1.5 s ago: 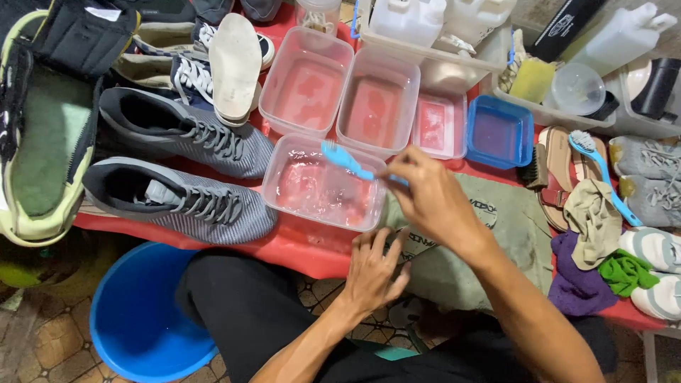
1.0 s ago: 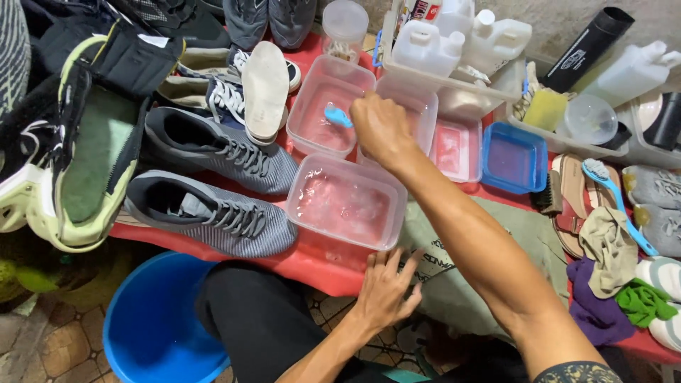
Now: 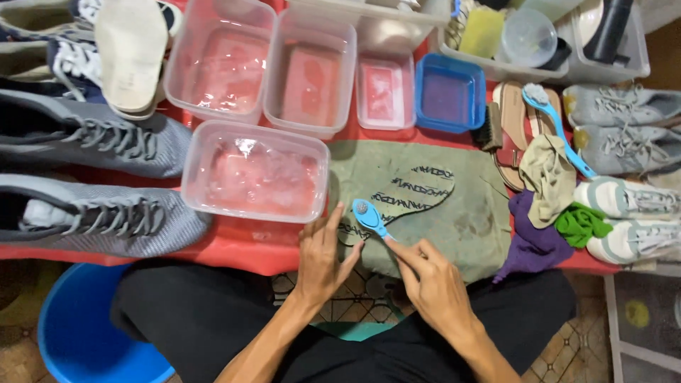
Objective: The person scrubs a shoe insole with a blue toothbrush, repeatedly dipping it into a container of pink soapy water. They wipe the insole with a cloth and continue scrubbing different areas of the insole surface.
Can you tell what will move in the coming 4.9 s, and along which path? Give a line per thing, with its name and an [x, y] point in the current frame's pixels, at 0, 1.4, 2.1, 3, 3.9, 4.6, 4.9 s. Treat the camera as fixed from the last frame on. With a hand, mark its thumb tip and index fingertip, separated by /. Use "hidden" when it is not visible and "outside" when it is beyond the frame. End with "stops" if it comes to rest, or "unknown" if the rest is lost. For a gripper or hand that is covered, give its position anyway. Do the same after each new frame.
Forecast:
blue scrubbing toothbrush: [385, 235] [449, 216] [460, 207] [425, 224] [415, 220] [431, 208] [419, 215]
left hand: [360, 241]/[339, 202] [360, 245]/[344, 210] [363, 243]/[348, 213] stops
right hand: [401, 256]/[385, 242] [453, 241]/[451, 226] [464, 228]/[462, 219] [440, 247]/[428, 234] [427, 247]/[414, 229] [434, 244]/[418, 222] [429, 249]/[415, 226]

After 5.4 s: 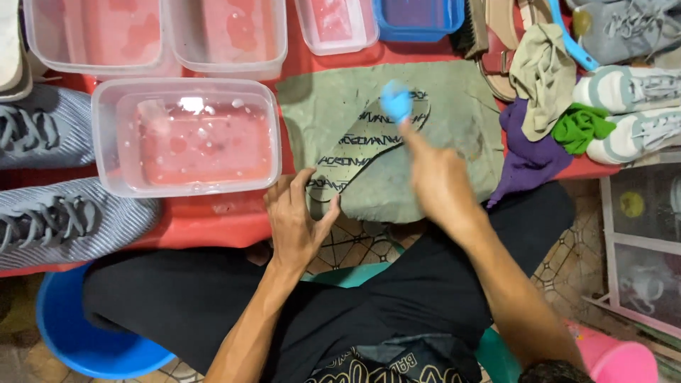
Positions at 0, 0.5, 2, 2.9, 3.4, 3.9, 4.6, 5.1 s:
blue scrubbing toothbrush: [403, 121] [432, 125] [349, 187] [408, 130] [246, 49] [113, 12] [256, 111] [354, 190]
olive insole with black lettering: [365, 143] [368, 140] [369, 136] [363, 142] [356, 145] [335, 156] [343, 156] [377, 136]
left hand: [336, 194]/[314, 168] [337, 193]/[314, 164] [335, 193]/[307, 160] [332, 193]/[308, 160] [334, 191]/[313, 157] [327, 204]/[304, 163] [328, 197]/[310, 162] [330, 199]/[307, 168]
right hand: [419, 159]/[399, 126] [445, 158]/[429, 138] [380, 212]/[356, 196] [422, 166]/[404, 144] [277, 78]/[258, 48] [154, 8]/[155, 15] [289, 136]/[254, 91] [379, 223]/[355, 195]

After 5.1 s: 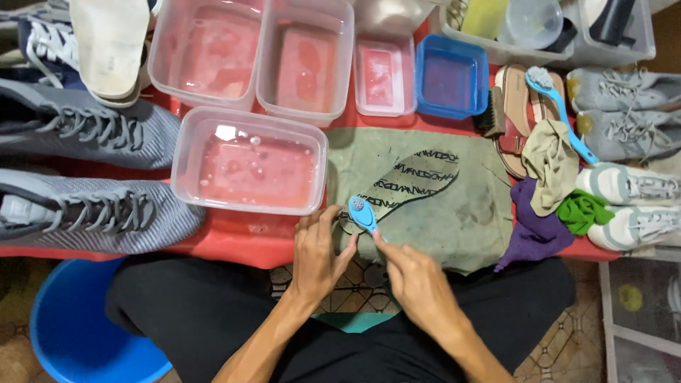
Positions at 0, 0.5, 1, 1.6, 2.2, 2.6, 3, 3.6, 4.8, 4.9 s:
blue scrubbing toothbrush: [375, 231] [370, 238] [370, 245] [405, 222] [384, 248] [435, 193] [406, 199] [423, 184] [410, 197] [449, 178]
left hand: [353, 235]/[338, 205] [353, 239]/[340, 206] [346, 242]/[339, 210] [338, 240]/[342, 215] [340, 239]/[342, 217] [344, 236]/[345, 215] [347, 234]/[347, 213] [353, 232]/[344, 211] stops
right hand: [394, 265]/[375, 235] [395, 272]/[375, 246] [392, 277]/[374, 251] [420, 259]/[409, 232] [400, 281]/[383, 249] [449, 223]/[436, 201] [424, 226]/[405, 211] [438, 212]/[423, 198] [426, 225]/[408, 209] [462, 208]/[448, 191]

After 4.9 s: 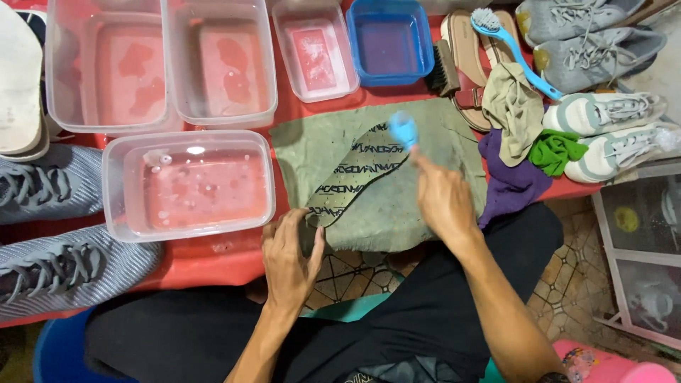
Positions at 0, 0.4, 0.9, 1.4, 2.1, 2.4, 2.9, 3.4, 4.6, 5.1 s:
blue scrubbing toothbrush: [411, 148] [356, 190] [389, 184] [387, 191] [394, 151] [354, 201] [333, 224] [328, 235] [344, 232] [348, 233]
olive insole with black lettering: [360, 170] [362, 169] [360, 172] [363, 169] [358, 168] [354, 169] [344, 170] [343, 169] [347, 166] [350, 165]
left hand: [320, 229]/[309, 209] [322, 229]/[309, 208] [322, 230]/[311, 212] [322, 228]/[311, 211] [322, 225]/[312, 208] [319, 229]/[307, 207] [319, 228]/[302, 206] stops
right hand: [429, 177]/[413, 161] [382, 210]/[357, 201] [412, 209]/[392, 197] [410, 216]/[389, 204] [413, 185]/[393, 157] [375, 227]/[354, 211] [355, 248]/[337, 236] [354, 259]/[334, 244] [373, 260]/[349, 235] [376, 257]/[353, 243]

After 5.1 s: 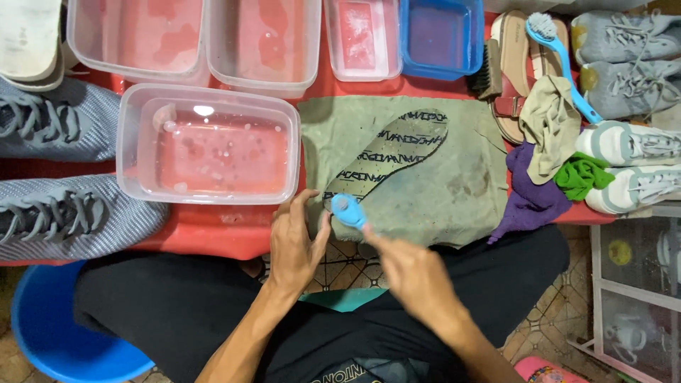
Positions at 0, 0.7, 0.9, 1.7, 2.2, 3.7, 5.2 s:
blue scrubbing toothbrush: [363, 226] [375, 189] [423, 150] [401, 188] [489, 209] [483, 186] [483, 186]
olive insole with black lettering: [385, 156] [388, 158] [383, 157] [392, 153] [424, 159] [383, 160] [383, 160]
bright green cloth: [582, 176] [582, 176] [582, 176] [582, 176] [582, 176] [406, 244] [562, 196]
beige cloth: [549, 126] [549, 126] [549, 126] [549, 126] [549, 126] [549, 126] [448, 230]
left hand: [325, 214]/[316, 189] [326, 212]/[324, 190] [338, 219]/[321, 196] [338, 217]/[325, 195] [408, 197]/[408, 149] [415, 284]/[439, 253] [454, 290]/[478, 249]
right hand: [387, 254]/[365, 235] [398, 217]/[376, 200] [438, 184]/[420, 161] [423, 222]/[402, 202] [495, 232]/[498, 215] [469, 293]/[450, 225] [532, 245]/[515, 236]

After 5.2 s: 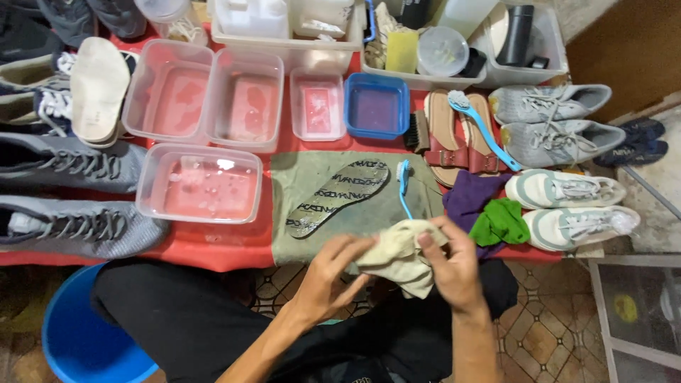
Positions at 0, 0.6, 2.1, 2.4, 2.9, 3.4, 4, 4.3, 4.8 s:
olive insole with black lettering: [338, 196] [338, 196] [327, 201] [334, 199] [355, 185] [331, 198] [341, 194] stops
beige cloth: [402, 255] [369, 175] [358, 188] [366, 185] [330, 192] [374, 172] [299, 224] [326, 220] [396, 240]
left hand: [368, 276]/[374, 238] [357, 240]/[354, 200] [318, 224]/[305, 197] [318, 225]/[304, 198] [314, 233]/[298, 196] [310, 238]/[293, 198] [298, 248]/[285, 202] [307, 252]/[295, 207] [335, 212]/[328, 170]
right hand: [419, 239]/[414, 236] [369, 192]/[387, 165] [348, 203]/[338, 187] [370, 194]/[363, 179] [322, 219]/[306, 211] [371, 179]/[366, 171] [303, 239]/[291, 235] [334, 217]/[325, 208] [419, 238]/[414, 225]

